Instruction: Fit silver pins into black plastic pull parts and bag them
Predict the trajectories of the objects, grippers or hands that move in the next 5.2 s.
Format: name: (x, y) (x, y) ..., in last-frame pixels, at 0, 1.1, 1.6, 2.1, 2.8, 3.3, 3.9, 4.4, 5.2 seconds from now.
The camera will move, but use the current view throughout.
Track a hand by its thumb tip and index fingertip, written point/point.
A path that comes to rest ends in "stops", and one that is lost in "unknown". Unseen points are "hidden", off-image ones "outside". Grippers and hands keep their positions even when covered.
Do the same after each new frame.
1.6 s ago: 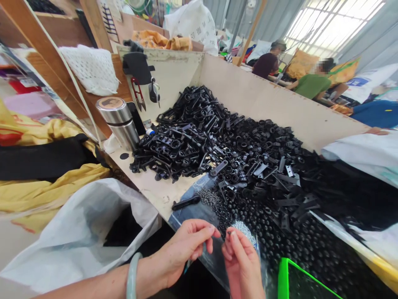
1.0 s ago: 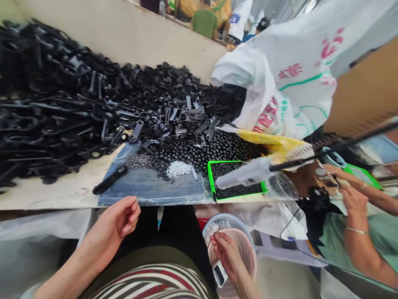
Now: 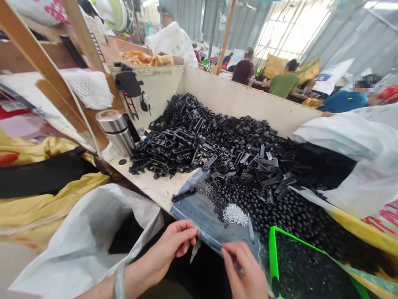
left hand: (200, 228)/(198, 235) (207, 210)/(209, 221) (206, 210)/(206, 217) (210, 216)/(211, 222) (210, 211)/(211, 223) (210, 216)/(210, 226) (207, 216)/(204, 219) (206, 217)/(205, 220) (196, 208)/(199, 212)
right hand: (223, 247)/(220, 244) (211, 221)/(209, 217) (209, 220)/(208, 217) (214, 223)/(210, 218) (214, 224)/(214, 222) (212, 225)/(211, 222) (210, 224)/(209, 217) (211, 226)/(209, 217) (209, 222)/(209, 217)

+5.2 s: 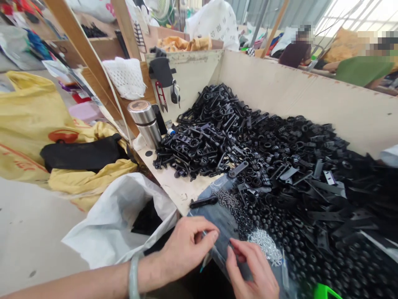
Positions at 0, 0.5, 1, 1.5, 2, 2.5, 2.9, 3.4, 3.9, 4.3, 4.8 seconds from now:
black plastic pull part with ring end: (204, 202) (215, 224) (222, 252) (222, 250) (222, 253) (223, 251) (222, 252) stops
small black bead with spring: (229, 243) (230, 253) (229, 258) hidden hidden hidden hidden hidden hidden hidden hidden
left hand: (216, 227)/(219, 231) (220, 234)/(220, 219) (229, 277)/(233, 256) (220, 276)/(229, 260) (219, 273)/(227, 261) (222, 271)/(226, 258) (224, 272)/(226, 260) (223, 271)/(227, 260) (222, 271)/(226, 259) (221, 273)/(225, 257) (218, 277)/(225, 256)
right hand: (230, 249)/(230, 242) (232, 259)/(231, 252) (232, 267)/(232, 257) (227, 269)/(227, 255) (227, 271)/(227, 258) (229, 269)/(227, 257) (227, 268)/(226, 258) (226, 268)/(226, 258) (228, 265)/(226, 256) (227, 264)/(226, 256) (231, 281)/(220, 256)

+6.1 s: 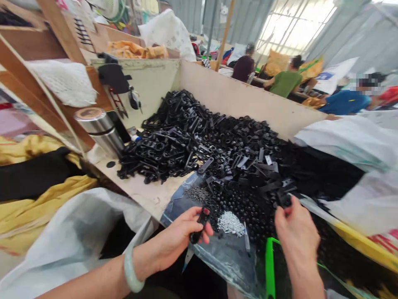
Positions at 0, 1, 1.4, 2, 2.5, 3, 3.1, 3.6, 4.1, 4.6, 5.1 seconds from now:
black plastic pull part with ring end: (199, 226) (190, 215) (197, 221) (197, 221) (196, 224) (195, 222) (198, 225) (203, 238) (206, 231) (216, 231) (209, 237)
flat black plastic cover plate: (283, 198) (201, 230) (199, 228) (197, 226) (196, 229) (194, 227) (197, 229) (206, 239) (208, 232) (217, 232) (209, 237)
left hand: (204, 227)/(206, 217) (197, 212)/(197, 203) (199, 218)/(203, 213) (202, 216)/(201, 218) (199, 217)/(202, 219) (201, 216)/(206, 216) (203, 221)/(211, 219) (190, 230)/(200, 225) (205, 236)/(213, 231) (214, 227)/(219, 230) (204, 235)/(209, 234)
right hand: (277, 206)/(282, 198) (202, 246)/(205, 231) unknown

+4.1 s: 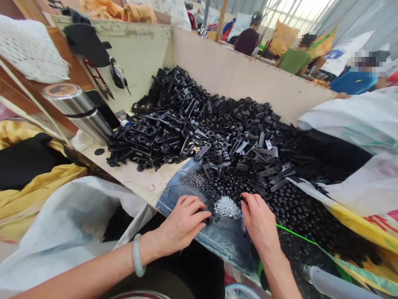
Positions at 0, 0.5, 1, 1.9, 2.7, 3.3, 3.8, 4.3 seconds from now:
black plastic pull part with ring end: (204, 215) (214, 215) (206, 221) stops
flat black plastic cover plate: (205, 216) (215, 216) (207, 221) stops
grey electric screwdriver: (328, 283) (328, 283) (328, 283) (328, 283) hidden hidden hidden (305, 264)
left hand: (202, 220)/(211, 215) (212, 211)/(217, 214) (201, 219)/(207, 218) (199, 219)/(207, 216) (209, 223)/(213, 218) (211, 223)/(211, 221) stops
right hand: (243, 201)/(239, 195) (232, 217)/(230, 211) (213, 226)/(210, 218) (208, 222)/(209, 223) (224, 213)/(223, 218) (216, 224)/(213, 211) unknown

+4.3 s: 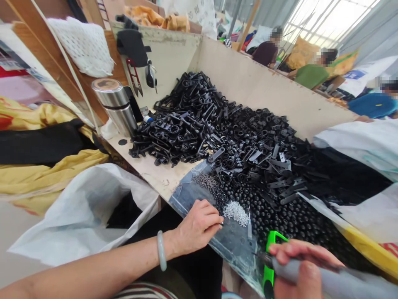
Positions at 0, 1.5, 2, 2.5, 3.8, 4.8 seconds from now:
black plastic pull part with ring end: (219, 223) hidden (97, 217) hidden hidden hidden
flat black plastic cover plate: (220, 223) hidden (98, 216) hidden hidden hidden
left hand: (221, 225)/(223, 226) (226, 235)/(221, 226) (107, 214)/(110, 207) (195, 169)/(205, 168) (207, 197)/(206, 203) (213, 203)/(210, 209)

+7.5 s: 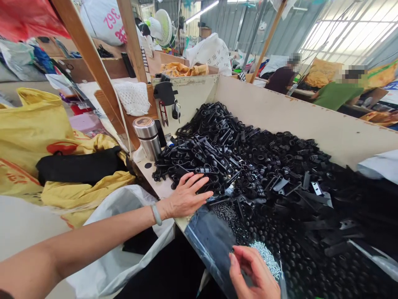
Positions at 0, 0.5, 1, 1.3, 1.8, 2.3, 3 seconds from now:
black plastic pull part with ring end: hidden hidden (212, 167) (220, 190) (230, 259) (227, 261) (224, 263)
small black bead with spring: (233, 251) (231, 249) (237, 254) (242, 257) (242, 262) hidden hidden
left hand: (202, 200)/(210, 195) (211, 175)/(212, 171) (211, 167)/(214, 167) (220, 195)/(227, 185) (239, 278)/(239, 258) (230, 275)/(234, 265) (224, 277)/(229, 271)
right hand: (234, 257)/(233, 254) (232, 256)/(233, 253) (238, 262)/(239, 258) (242, 266)/(243, 259) (243, 273)/(243, 263) (236, 280)/(233, 267) (232, 286)/(229, 271)

